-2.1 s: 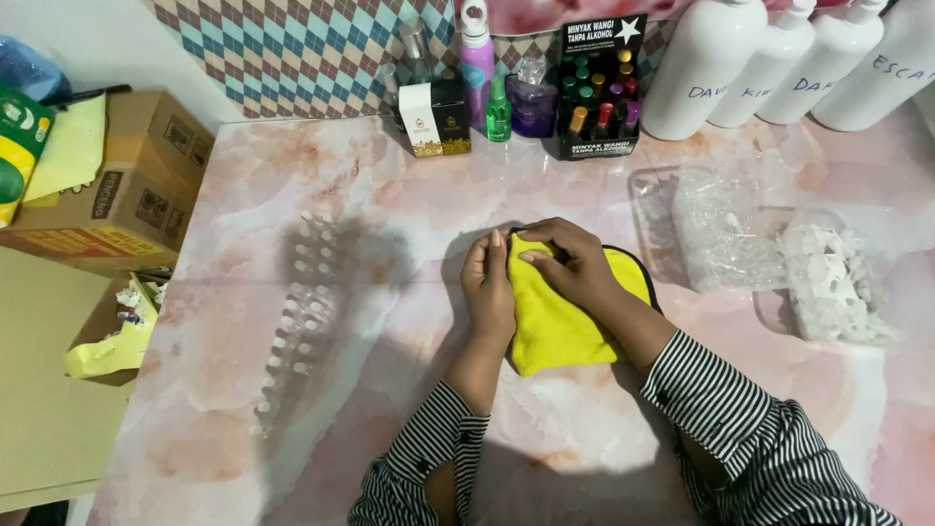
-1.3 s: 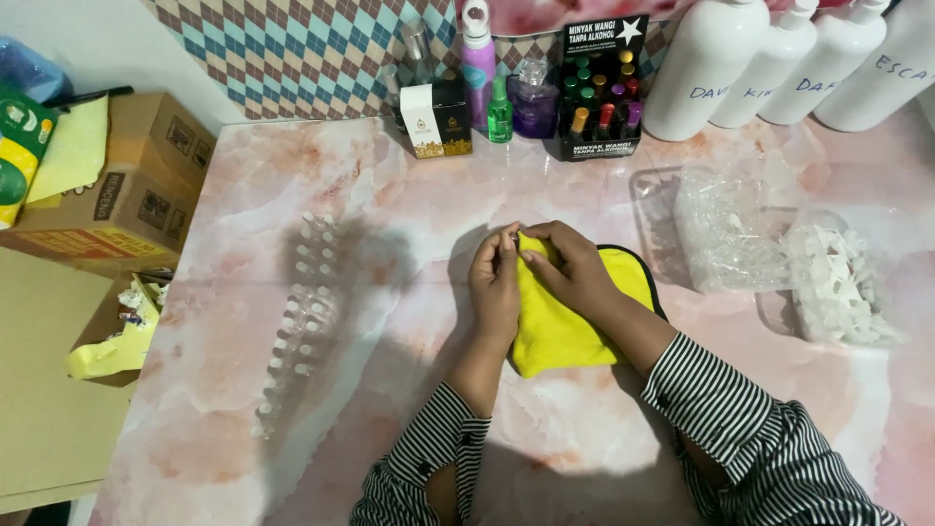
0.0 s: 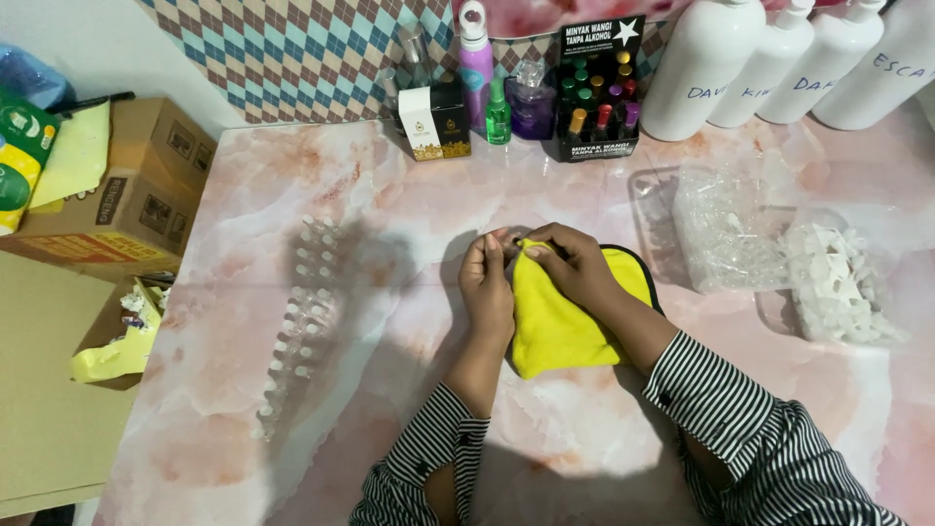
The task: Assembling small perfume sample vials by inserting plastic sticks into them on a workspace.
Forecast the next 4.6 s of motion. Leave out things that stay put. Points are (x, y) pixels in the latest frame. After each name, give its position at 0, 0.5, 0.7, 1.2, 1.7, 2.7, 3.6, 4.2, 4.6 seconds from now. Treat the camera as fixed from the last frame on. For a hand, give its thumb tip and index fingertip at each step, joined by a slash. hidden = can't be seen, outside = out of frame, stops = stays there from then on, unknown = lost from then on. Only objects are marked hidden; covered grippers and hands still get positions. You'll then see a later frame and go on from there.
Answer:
left hand: (489, 238)/(503, 229) (503, 239)/(513, 228) (511, 236)/(516, 225) (517, 240)/(517, 233) (500, 237)/(506, 237) (513, 241)/(516, 230) (516, 241)/(523, 225) (506, 237)/(518, 226) (501, 236)/(511, 222)
right hand: (527, 248)/(525, 241) (520, 261)/(524, 233) (522, 256)/(522, 244) (539, 241)/(537, 229) (519, 270)/(525, 241) (529, 255)/(533, 241) (531, 248)/(534, 237) (529, 255)/(529, 239) (531, 246)/(526, 235)

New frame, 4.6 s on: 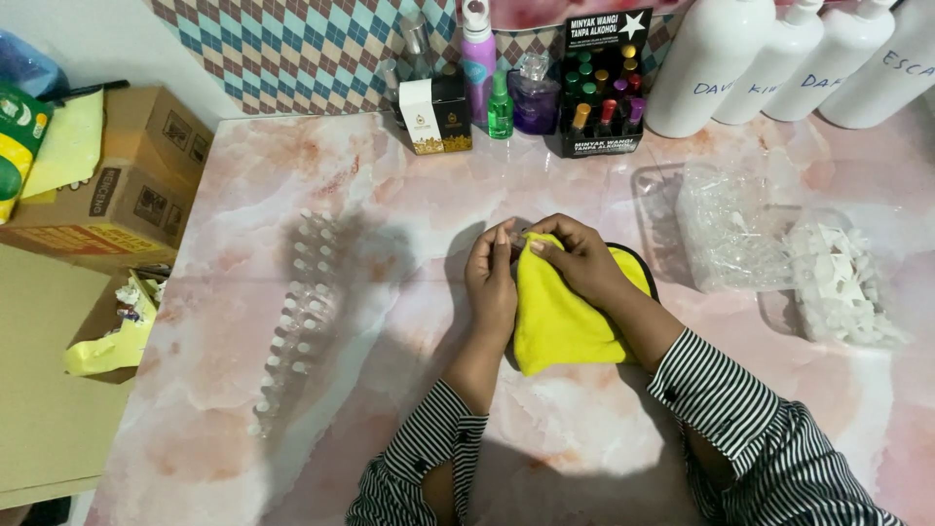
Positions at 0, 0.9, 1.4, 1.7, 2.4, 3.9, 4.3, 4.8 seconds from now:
left hand: (502, 232)/(513, 217) (520, 238)/(522, 223) (500, 234)/(512, 224) (498, 234)/(502, 221) (516, 238)/(523, 222) (501, 234)/(506, 219) (508, 232)/(513, 222) (525, 238)/(526, 227)
right hand: (532, 242)/(527, 231) (535, 244)/(538, 235) (521, 261)/(526, 233) (536, 244)/(535, 225) (538, 238)/(539, 229) (531, 250)/(531, 232) (523, 255)/(524, 246) (517, 268)/(528, 264)

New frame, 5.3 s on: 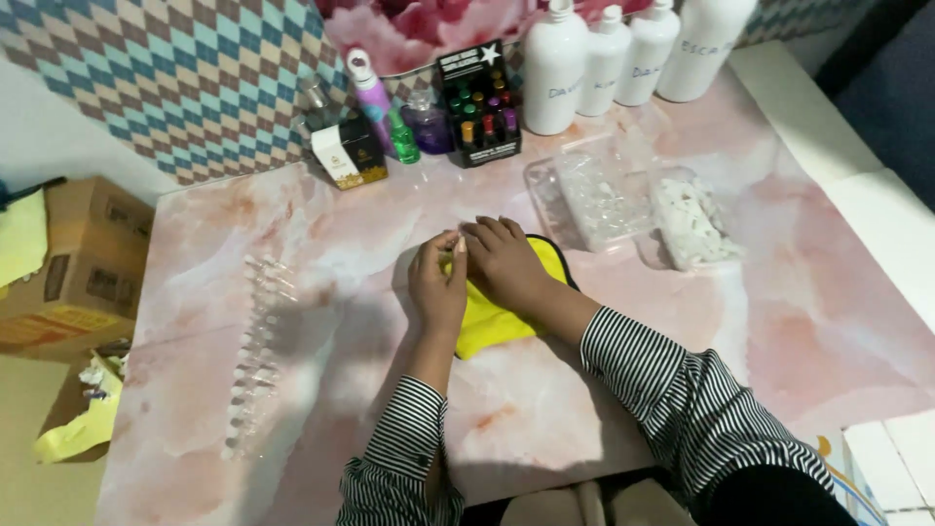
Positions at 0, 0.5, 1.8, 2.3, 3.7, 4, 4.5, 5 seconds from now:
small clear glass vial: hidden hidden (480, 253) (456, 258) (436, 260) (441, 254) (390, 288) (295, 400)
small white plastic vial cap: hidden hidden (501, 234) (469, 225) (436, 254) (438, 246) (383, 282) (290, 392)
left hand: (459, 243)/(454, 235) (698, 263)/(695, 242) (478, 265)/(473, 255) (458, 260)/(445, 251) (438, 259)/(429, 254) (448, 269)/(435, 249) (419, 331)/(382, 294) (327, 429)/(283, 421)
right hand: (465, 266)/(463, 239) (685, 223)/(680, 187) (500, 239)/(515, 229) (465, 226)/(473, 216) (431, 255)/(437, 247) (439, 253)/(440, 242) (386, 289)/(381, 276) (295, 405)/(289, 392)

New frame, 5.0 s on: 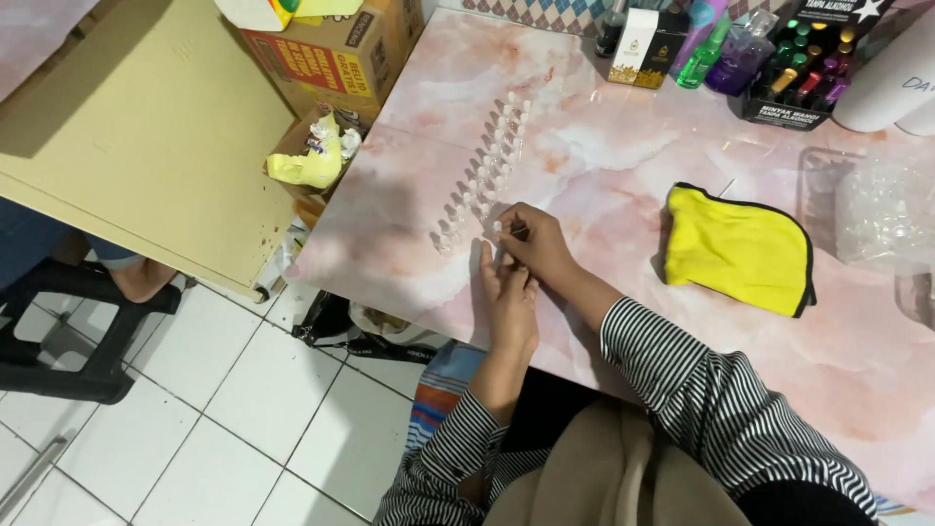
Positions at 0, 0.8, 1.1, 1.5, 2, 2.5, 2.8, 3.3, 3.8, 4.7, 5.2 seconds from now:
small white plastic vial cap: (497, 225) (478, 225) stops
small clear glass vial: hidden hidden hidden hidden hidden outside (831, 206) (705, 191) (718, 202) (722, 191) (721, 193)
thin white swab stick: (726, 187) (726, 187) (726, 187) (726, 187) (726, 187) (726, 187) (726, 187) hidden hidden (747, 183) (734, 189)
left hand: (526, 268)/(483, 244) (534, 263)/(499, 231) (624, 283)/(611, 245) (761, 296)/(772, 269) (892, 270)/(914, 229) (923, 260)/(925, 220) (827, 205)/(821, 185) (715, 193)/(705, 172) (738, 203)/(725, 186) (738, 192)/(724, 181) (734, 196)/(718, 182)
right hand: (495, 238)/(499, 224) (496, 232)/(505, 217) (604, 207)/(608, 194) (750, 235)/(751, 222) (881, 234)/(883, 205) outside (833, 217)/(850, 211) (730, 217)/(726, 200) (738, 217)/(745, 209) (756, 178)/(782, 166) (750, 178)/(763, 179)

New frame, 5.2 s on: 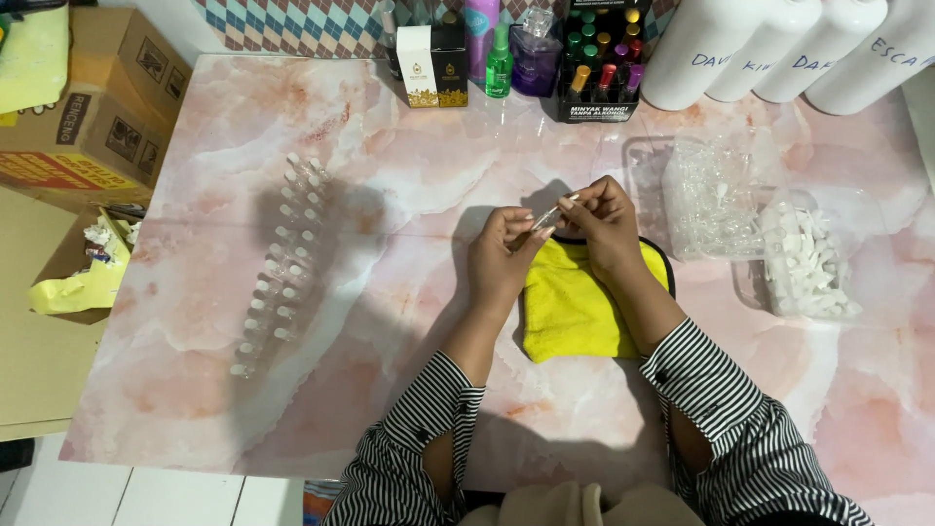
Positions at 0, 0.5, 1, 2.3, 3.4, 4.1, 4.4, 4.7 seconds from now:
left hand: (547, 231)/(530, 216) (549, 230)/(532, 212) (531, 216)/(536, 210) (554, 233)/(535, 215) (556, 227)/(539, 214) (558, 233)/(539, 216) (544, 223)/(539, 215) (539, 219)/(542, 217)
right hand: (562, 202)/(577, 199) (561, 199)/(575, 198) (564, 202)/(577, 199) (587, 187)/(602, 187) (583, 188)/(594, 188) (574, 190)/(583, 191) (575, 188)/(589, 188) (562, 196)/(573, 193)

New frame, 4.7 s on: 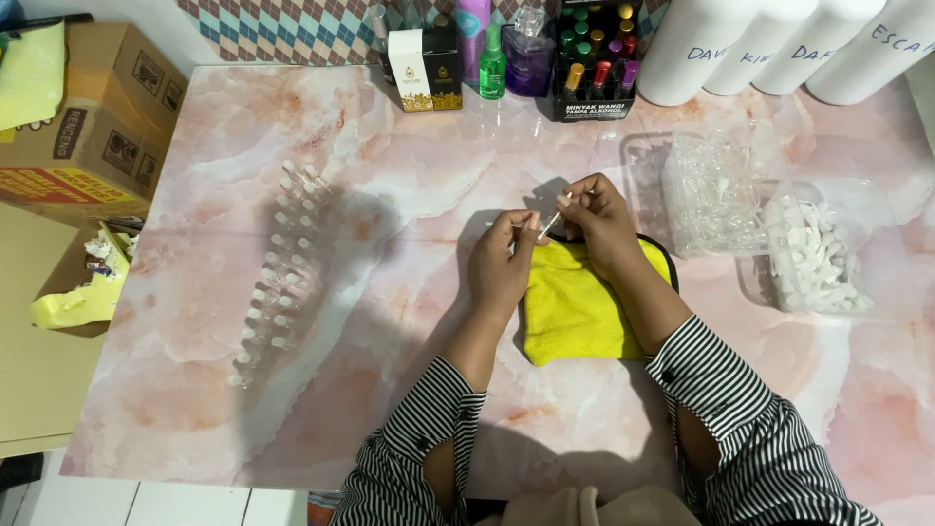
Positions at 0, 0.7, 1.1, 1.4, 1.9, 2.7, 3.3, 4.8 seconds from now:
left hand: (536, 221)/(539, 218) (552, 234)/(535, 217) (539, 219)/(535, 212) (528, 216)/(537, 213) (540, 223)/(536, 214) (542, 222)/(532, 209) (535, 213)/(541, 233) (541, 222)/(536, 213)

